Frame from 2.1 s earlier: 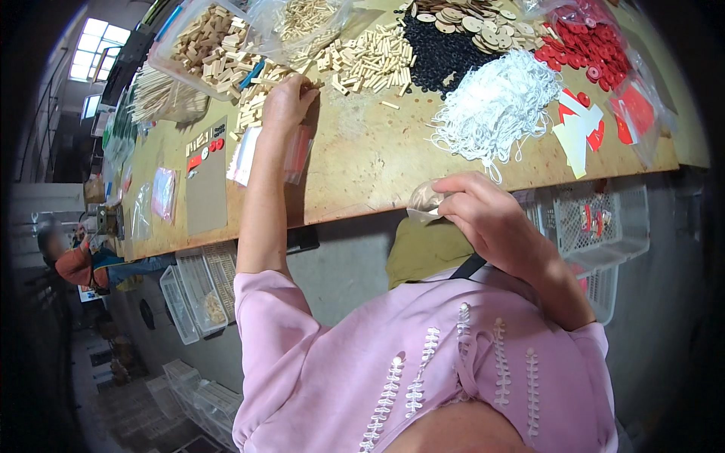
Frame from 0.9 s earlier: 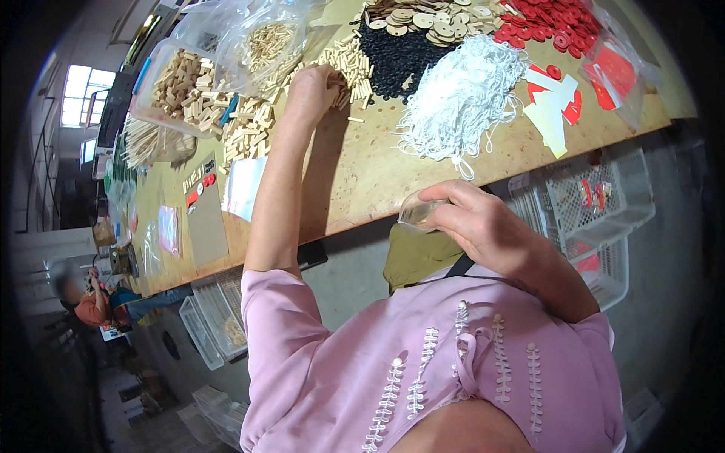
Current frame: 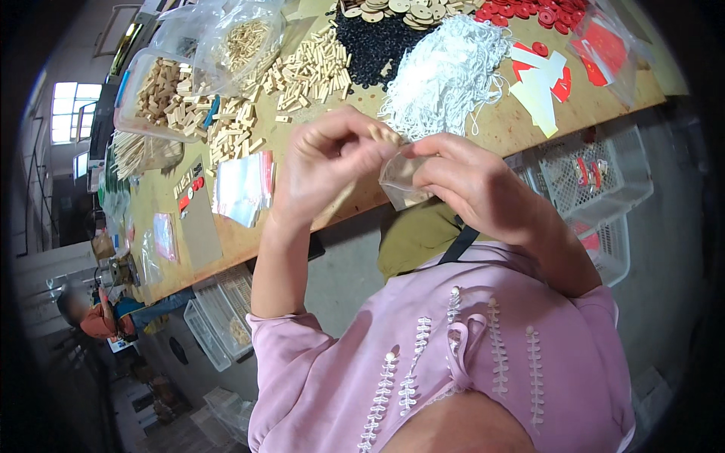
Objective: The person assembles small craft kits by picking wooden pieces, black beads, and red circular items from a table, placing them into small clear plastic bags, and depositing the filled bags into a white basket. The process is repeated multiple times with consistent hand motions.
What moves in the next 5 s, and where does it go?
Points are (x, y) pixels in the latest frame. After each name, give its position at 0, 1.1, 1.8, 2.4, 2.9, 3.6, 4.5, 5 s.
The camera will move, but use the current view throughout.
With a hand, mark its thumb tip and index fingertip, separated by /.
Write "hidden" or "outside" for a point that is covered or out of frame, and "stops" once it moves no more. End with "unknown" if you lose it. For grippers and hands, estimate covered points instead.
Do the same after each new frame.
small clear plastic bag: (403, 181) (446, 188) (441, 200) (439, 202) (432, 182) (420, 180) (428, 193) (442, 176)
handful of black beads: hidden hidden (357, 57) (371, 81) (372, 99) hidden hidden hidden
left hand: (383, 143)/(382, 137) (371, 56)/(367, 46) (333, 51)/(363, 38) (354, 71)/(377, 59) (336, 80)/(373, 68) (315, 103)/(374, 102) (354, 97)/(347, 91) (408, 137)/(409, 127)
right hand: (430, 187)/(421, 180) (465, 196)/(466, 189) (465, 204)/(460, 196) (461, 205)/(456, 198) (461, 194)/(457, 186) (443, 195)/(435, 188) (453, 206)/(446, 200) (467, 189)/(462, 183)

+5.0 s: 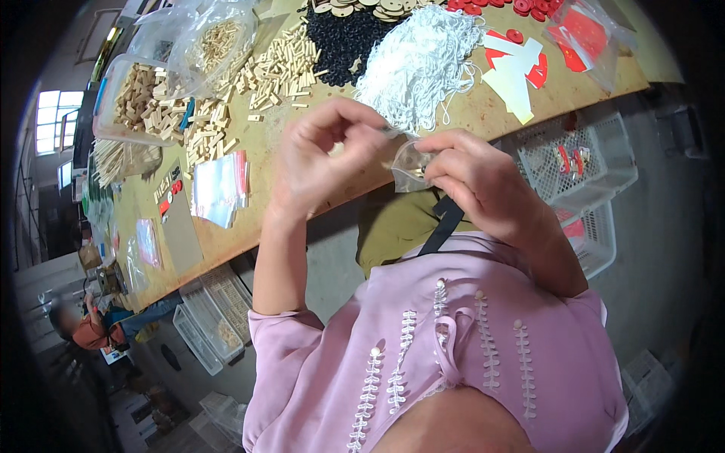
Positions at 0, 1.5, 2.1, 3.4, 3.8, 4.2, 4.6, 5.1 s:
small clear plastic bag: (411, 168) (504, 109) (498, 74) (482, 66) (485, 68) (484, 70) (483, 70) (491, 59)
round wooden discs: hidden hidden (503, 80) (486, 71) (489, 73) (489, 78) hidden hidden
left hand: (374, 129)/(375, 120) (439, 10)/outside (375, 6)/(377, 0) outside outside (406, 4)/outside (431, 4)/outside (457, 0)/outside
right hand: (438, 179)/(432, 174) (528, 130)/(528, 121) (523, 99)/(522, 85) (509, 94)/(512, 77) (512, 93)/(511, 77) (512, 91)/(511, 80) (512, 90)/(511, 78) (519, 76)/(515, 63)

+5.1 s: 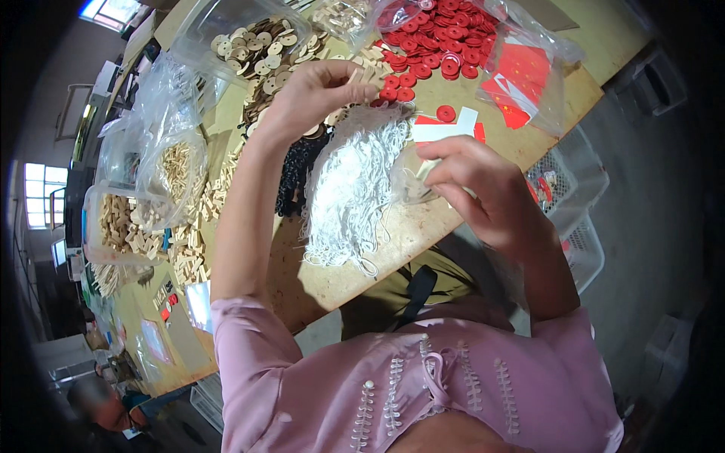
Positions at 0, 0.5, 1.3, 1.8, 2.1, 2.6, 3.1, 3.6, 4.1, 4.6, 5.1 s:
small clear plastic bag: (412, 179) (408, 184) (408, 179) (411, 180) (408, 179) (405, 192) (416, 210) (417, 209) (417, 208) (414, 205) (382, 238)
small flat wooden pieces: (367, 82) (416, 174) (413, 180) (417, 179) hidden hidden hidden hidden hidden hidden hidden
small wooden piece: hidden hidden hidden hidden (352, 72) (415, 174) hidden hidden hidden hidden hidden
red plastic discs: hidden hidden hidden hidden hidden hidden (389, 82) (400, 80) (399, 80) (376, 93) (382, 230)
left hand: (377, 96)/(367, 94) (399, 177)/(398, 164) (349, 63)/(340, 58) (360, 81)/(360, 73) (358, 77)/(354, 75) (404, 177)/(407, 155) (388, 94)/(377, 84) (403, 98)/(392, 85) (401, 101)/(388, 85) (395, 89)/(378, 78) (363, 228)/(362, 200)
right hand: (445, 186)/(437, 180) (425, 200)/(420, 193) (434, 199)/(430, 187) (436, 201)/(433, 191) (432, 194)/(431, 186) (426, 206)/(423, 199) (436, 237)/(433, 232) (438, 233)/(436, 227) (437, 226)/(438, 222) (435, 205)/(434, 201) (411, 233)/(402, 230)

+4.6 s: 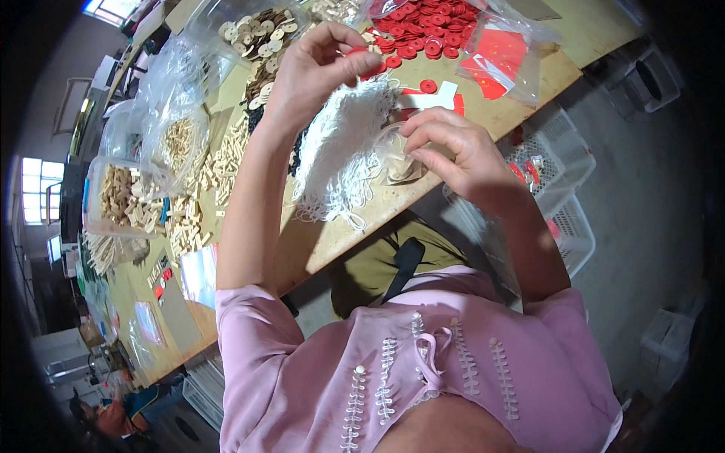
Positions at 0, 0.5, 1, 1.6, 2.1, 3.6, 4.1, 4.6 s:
small clear plastic bag: (398, 155) (369, 182) (367, 248) (367, 258) (375, 256) (377, 261) (375, 267) (374, 259)
red plastic discs: (365, 61) (368, 176) (368, 245) (366, 256) (374, 255) (375, 260) hidden hidden
red paper flag with white backing: hidden hidden (433, 150) (433, 150) (443, 165) (370, 264) (373, 253) (369, 258)
left hand: (379, 56)/(367, 50) (351, 166)/(350, 140) (351, 246)/(344, 243) (356, 267)/(348, 266) (366, 264)/(358, 264) (374, 278)/(367, 273) (371, 266)/(365, 262) (371, 267)/(365, 263)
right hand: (417, 155)/(415, 151) (394, 177)/(387, 174) (396, 223)/(381, 211) (451, 180)/(444, 148) (460, 177)/(453, 161) (385, 243)/(380, 243) (386, 238)/(385, 238) (384, 254)/(380, 251)

